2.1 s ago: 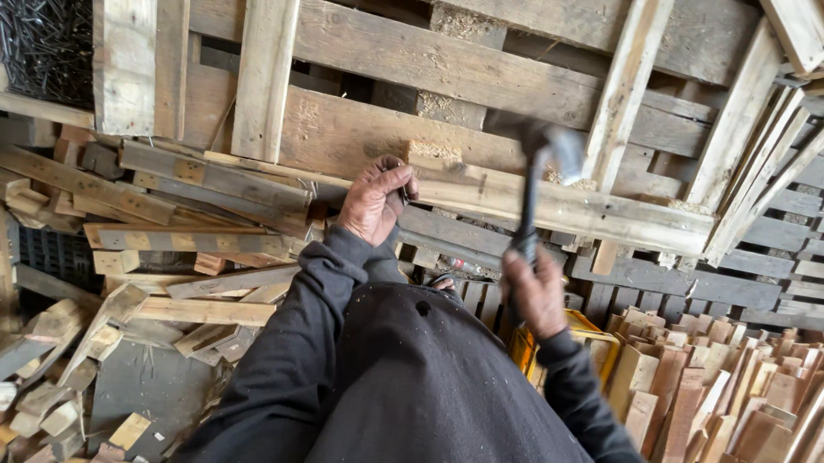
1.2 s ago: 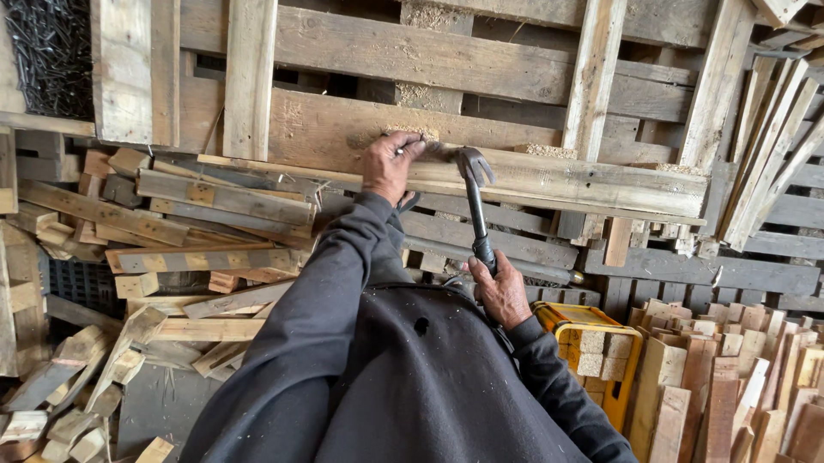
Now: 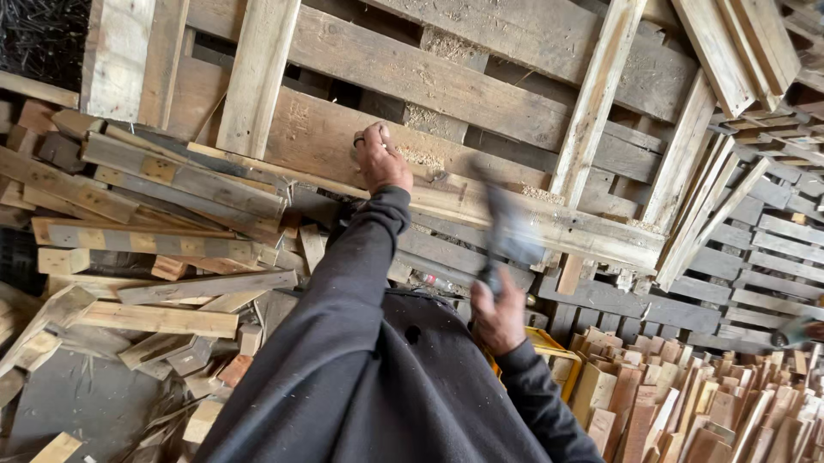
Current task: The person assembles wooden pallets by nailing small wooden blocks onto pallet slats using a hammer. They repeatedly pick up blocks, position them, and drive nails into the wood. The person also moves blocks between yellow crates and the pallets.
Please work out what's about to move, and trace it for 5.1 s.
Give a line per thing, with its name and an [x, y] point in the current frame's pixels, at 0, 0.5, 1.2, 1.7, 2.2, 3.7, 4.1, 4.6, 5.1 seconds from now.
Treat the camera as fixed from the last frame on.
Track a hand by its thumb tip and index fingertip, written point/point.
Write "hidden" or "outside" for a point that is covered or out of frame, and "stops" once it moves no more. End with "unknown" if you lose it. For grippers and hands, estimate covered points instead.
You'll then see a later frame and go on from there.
claw hammer: [498, 238] [492, 237] [472, 222] [472, 224] [466, 235] [610, 277] [505, 205] [466, 222] [444, 173]
handful of nails: hidden hidden hidden [366, 197] [386, 209] hidden hidden hidden hidden
left hand: [382, 118]/[384, 115] [384, 119]/[379, 127] [374, 119]/[371, 123] [350, 173]/[361, 173] [393, 176]/[398, 180] [360, 125]/[365, 133] [358, 125]/[359, 130] [353, 134]/[352, 134] [365, 150]/[367, 155]
right hand: [479, 286]/[478, 284] [482, 272]/[487, 267] [468, 278]/[472, 282] [464, 273]/[464, 279] [456, 276]/[459, 288] [564, 298]/[534, 295] [506, 264]/[492, 276] [465, 275]/[466, 278] [448, 214]/[455, 227]

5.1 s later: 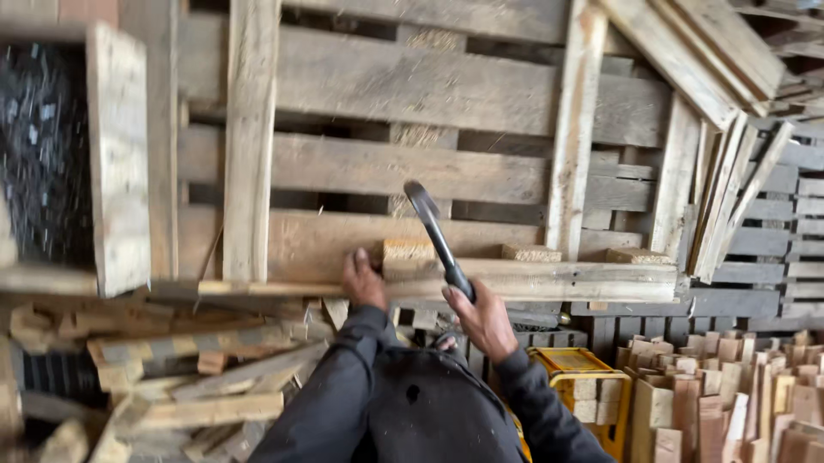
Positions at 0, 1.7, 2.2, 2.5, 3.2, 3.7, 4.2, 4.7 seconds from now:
claw hammer: [438, 242] hidden hidden hidden [419, 147] stops
wooden slat assembly with blocks: [530, 277] [541, 344] outside outside hidden hidden hidden hidden
handful of nails: hidden hidden hidden hidden [523, 438] [420, 313] hidden hidden
left hand: [357, 239]/[361, 239] [420, 203]/[382, 201] [536, 383]/[521, 387] [503, 431]/[488, 433] [539, 420]/[539, 433] [414, 282]/[423, 291] [63, 137]/[52, 125] [501, 308]/[519, 298]
right hand: [447, 290]/[458, 295] [436, 342]/[432, 313] outside outside [562, 458]/[555, 440] [477, 319]/[461, 304] [435, 249]/[425, 246] [507, 365]/[498, 357]

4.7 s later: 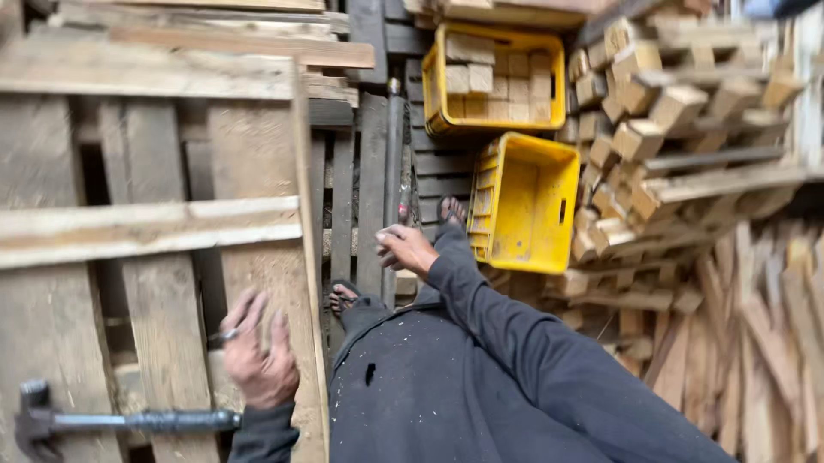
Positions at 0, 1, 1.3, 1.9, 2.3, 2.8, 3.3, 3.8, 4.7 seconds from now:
chipboard block: [456, 80] [456, 80] [456, 80] [437, 101] [432, 110] [448, 128] [447, 128] [447, 125] [397, 112]
chipboard block: [479, 78] [479, 78] [479, 78] [479, 78] [479, 78] [482, 102] [483, 100] [482, 101] [419, 67]
chipboard block: [479, 50] [479, 50] [479, 50] [466, 64] [465, 68] [459, 83] [504, 115] [502, 119] [442, 44]
left hand: [279, 311]/[263, 293] [443, 169]/[426, 146] [463, 106]/[463, 67] [455, 111]/[455, 76] [455, 124]/[450, 89] [476, 142]/[473, 110] [472, 142]/[468, 111] [460, 134]/[457, 104] [430, 124]/[385, 75]
right hand: [376, 235]/[372, 237] [507, 169]/[499, 174] [479, 133]/[475, 138] [457, 46]/[476, 58] [460, 66]/[477, 50] [465, 102]/[458, 71] [511, 131]/[506, 97] [507, 131]/[497, 103] [457, 63]/[425, 28]

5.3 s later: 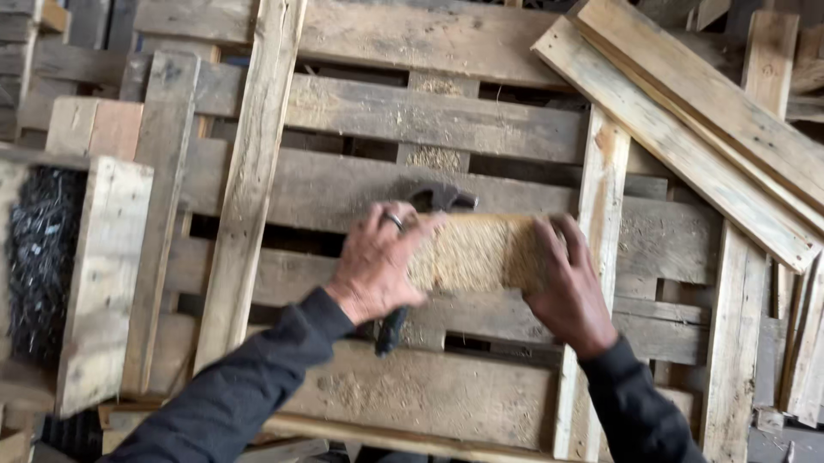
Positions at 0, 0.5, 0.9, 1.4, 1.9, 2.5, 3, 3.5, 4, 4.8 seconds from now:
chipboard block: [415, 253] [361, 72] [359, 71] hidden hidden hidden hidden hidden hidden hidden
chipboard block: [470, 253] [409, 64] [410, 67] hidden hidden hidden hidden hidden hidden hidden
chipboard block: [530, 252] [461, 66] [462, 71] hidden hidden hidden hidden hidden hidden hidden
left hand: [419, 299]/[439, 214] [380, 126]/[392, 29] [377, 129]/[374, 14] outside outside outside outside outside outside outside
right hand: [526, 287]/[539, 220] [460, 115]/[468, 24] [452, 121]/[463, 23] outside/[544, 458] outside outside outside outside outside outside

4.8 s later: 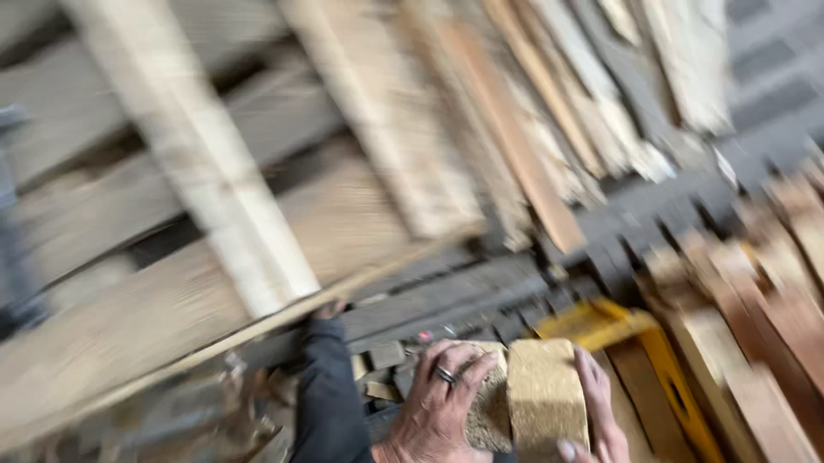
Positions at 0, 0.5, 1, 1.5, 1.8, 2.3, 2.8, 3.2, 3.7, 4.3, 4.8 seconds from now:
chipboard block: [474, 392] outside outside outside stops
chipboard block: [546, 396] outside outside outside stops
chipboard block: [551, 386] [551, 386] [551, 386] [551, 386] [551, 386] [551, 386] [551, 386] [550, 379] [550, 381] [576, 404] outside
chipboard block: [582, 373] [582, 373] [582, 373] [582, 373] [582, 373] [582, 373] [573, 369] [574, 363] [580, 435] [609, 396] [375, 241]
left hand: [498, 449]/[487, 358] [49, 288]/outside outside outside [111, 320]/[141, 247] outside/[471, 436] [532, 421]/[538, 401] [544, 392]/[558, 373] [542, 388]/[565, 368] [564, 442]/[562, 367] [76, 277]/outside
right hand: [555, 430]/[576, 352] outside/[40, 152] outside outside [116, 344]/[145, 296] [543, 416]/[546, 410] [538, 362]/[563, 344] [559, 363]/[587, 334] [560, 439]/[599, 421] [588, 413]/[634, 389] [329, 272]/[370, 184]

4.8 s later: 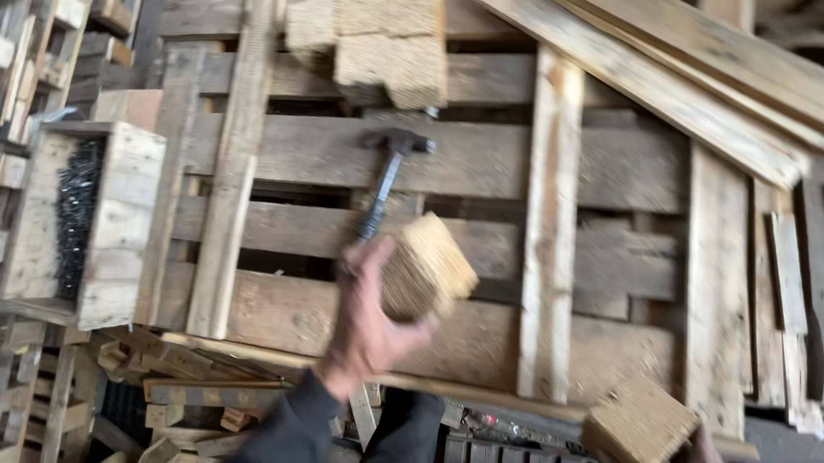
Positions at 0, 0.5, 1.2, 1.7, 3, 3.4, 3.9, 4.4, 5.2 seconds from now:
chipboard block: [425, 268] [323, 90] [315, 96] hidden hidden hidden hidden hidden hidden
chipboard block: [640, 422] [436, 262] [448, 254] [658, 410] hidden hidden hidden hidden [627, 395]
left hand: [430, 318]/[388, 245] [329, 137]/[326, 59] [399, 227]/[375, 200] [418, 309]/[423, 281] outside outside outside outside outside
right hand: [593, 424]/[669, 378] [422, 311]/[485, 234] [436, 300]/[492, 233] [603, 405]/[719, 420] outside outside outside outside outside

